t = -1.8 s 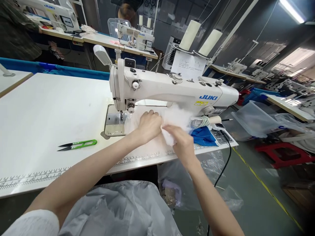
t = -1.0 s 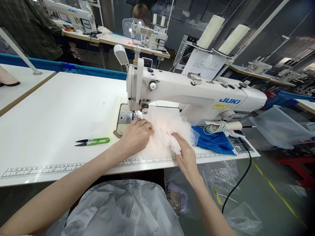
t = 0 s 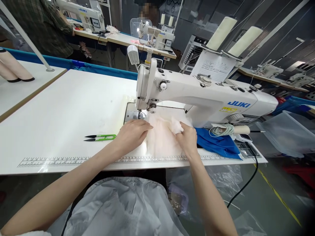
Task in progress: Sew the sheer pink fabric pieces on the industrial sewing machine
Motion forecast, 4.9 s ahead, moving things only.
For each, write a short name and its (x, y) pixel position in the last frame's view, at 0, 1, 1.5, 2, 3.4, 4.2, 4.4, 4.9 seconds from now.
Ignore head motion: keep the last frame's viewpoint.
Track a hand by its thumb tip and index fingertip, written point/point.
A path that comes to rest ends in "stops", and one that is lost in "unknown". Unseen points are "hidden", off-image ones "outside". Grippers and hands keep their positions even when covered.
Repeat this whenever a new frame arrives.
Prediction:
stack of sheer pink fabric pieces: (163, 134) (168, 131) (168, 132) (163, 132) (163, 132) (163, 132) (165, 129) (168, 127)
left hand: (146, 129)/(153, 129) (158, 130)/(158, 136) (153, 128)/(155, 131) (134, 131)/(147, 128) (146, 138)/(153, 138) (134, 131)/(149, 129) (133, 131)/(145, 131) (139, 130)/(138, 133)
right hand: (176, 130)/(173, 130) (177, 132)/(170, 128) (162, 139)/(163, 127) (171, 132)/(172, 138) (170, 132)/(166, 131) (171, 129)/(170, 129) (175, 127)/(176, 126) (177, 124)/(182, 118)

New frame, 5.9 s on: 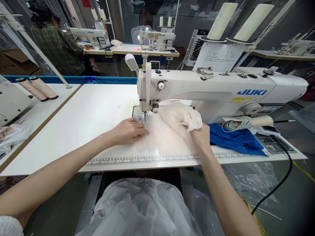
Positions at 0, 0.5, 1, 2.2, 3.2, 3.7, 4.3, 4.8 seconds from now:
stack of sheer pink fabric pieces: (172, 126) (174, 127) (176, 130) (186, 123) (186, 125) (192, 124) (187, 126) (186, 125)
left hand: (144, 133)/(149, 133) (158, 129)/(160, 130) (167, 123)/(167, 127) (180, 118)/(181, 121) (156, 125)/(159, 126) (174, 122)/(183, 119) (156, 133)/(173, 125) (158, 128)/(172, 126)
right hand: (184, 124)/(186, 122) (185, 125)/(187, 127) (169, 135)/(173, 119) (196, 115)/(202, 111) (199, 116)/(207, 112) (203, 117)/(208, 113) (200, 118)/(206, 114) (200, 119)/(206, 115)

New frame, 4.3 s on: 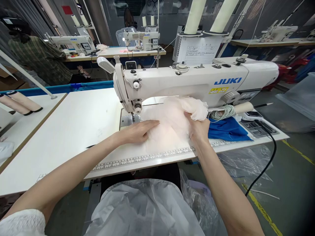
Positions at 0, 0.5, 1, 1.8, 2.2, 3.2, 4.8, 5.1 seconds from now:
stack of sheer pink fabric pieces: (173, 122) (172, 122) (171, 119) (170, 120) (164, 128) (168, 114) (171, 111) (173, 110)
left hand: (144, 133)/(159, 123) (145, 127)/(159, 124) (151, 118)/(165, 110) (150, 140)/(160, 138) (143, 146)/(153, 135) (158, 121)/(167, 107) (162, 96)/(162, 97) (163, 97)/(168, 101)
right hand: (184, 113)/(190, 108) (184, 113)/(190, 109) (184, 113)/(190, 109) (180, 117)/(175, 117) (168, 144)/(157, 135) (181, 121)/(167, 109) (159, 122)/(157, 112) (159, 119)/(157, 110)

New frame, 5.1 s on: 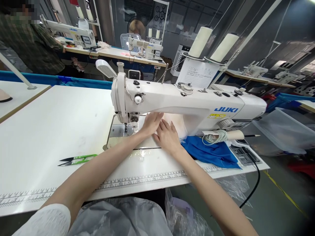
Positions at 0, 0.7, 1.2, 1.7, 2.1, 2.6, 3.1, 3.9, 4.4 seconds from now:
stack of sheer pink fabric pieces: (170, 127) (163, 128) (163, 128) (163, 128) (163, 128) (164, 128) stops
left hand: (162, 111)/(166, 116) (151, 173)/(155, 151) (89, 165)/(100, 157) (88, 163)/(98, 154) (87, 161)/(96, 156) (92, 163)/(99, 159) (148, 145)/(151, 140) (157, 122)/(157, 121) unknown
right hand: (154, 133)/(153, 123) (169, 149)/(167, 147) (151, 156)/(152, 166) (150, 154)/(150, 156) (149, 155)/(148, 157) (155, 138)/(151, 134) (157, 119)/(155, 118) (161, 118)/(159, 118) (160, 119)/(155, 120)

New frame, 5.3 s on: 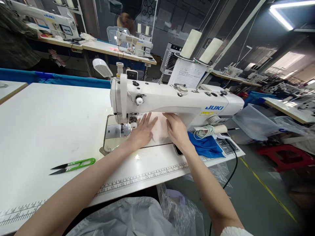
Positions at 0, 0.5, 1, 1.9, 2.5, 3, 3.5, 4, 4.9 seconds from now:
green thread snips: (74, 166) (74, 166) (74, 166) (74, 166) (74, 166) (74, 166) (74, 166) (83, 164) (98, 162)
left hand: (148, 131)/(155, 118) (151, 131)/(154, 120) (154, 142)/(154, 127) (103, 138)/(108, 138) (102, 137)/(106, 136) (117, 133)/(123, 133) (118, 136)/(122, 133) (119, 138)/(122, 132) (106, 185)/(116, 175)
right hand: (169, 121)/(162, 116) (169, 124)/(166, 117) (169, 125)/(166, 117) (122, 126)/(126, 128) (126, 128)/(127, 129) (128, 132)/(130, 133) (127, 133)/(127, 134) (130, 125)/(132, 128) (123, 142)/(126, 148)

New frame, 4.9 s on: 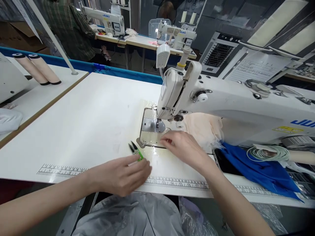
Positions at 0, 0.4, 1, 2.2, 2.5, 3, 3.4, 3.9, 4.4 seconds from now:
green thread snips: (138, 153) (179, 162) (208, 155) (210, 159) stops
single sheer pink fabric piece: hidden hidden hidden hidden (173, 157) (168, 153) (161, 159) (158, 165) (156, 156)
left hand: (144, 179)/(152, 172) (167, 195)/(182, 192) (162, 160)/(170, 161) (163, 157)/(172, 154) (165, 165)/(168, 153) (164, 147)/(159, 158) (154, 136)/(149, 158) (162, 149)/(154, 147) (152, 140)/(152, 143)
right hand: (162, 139)/(162, 146) (177, 159)/(175, 168) (207, 160)/(205, 152) (217, 127)/(209, 119) (177, 152)/(169, 149) (170, 136)/(167, 136) (173, 148)/(172, 153) (161, 146)/(160, 150) (160, 142)/(158, 144)

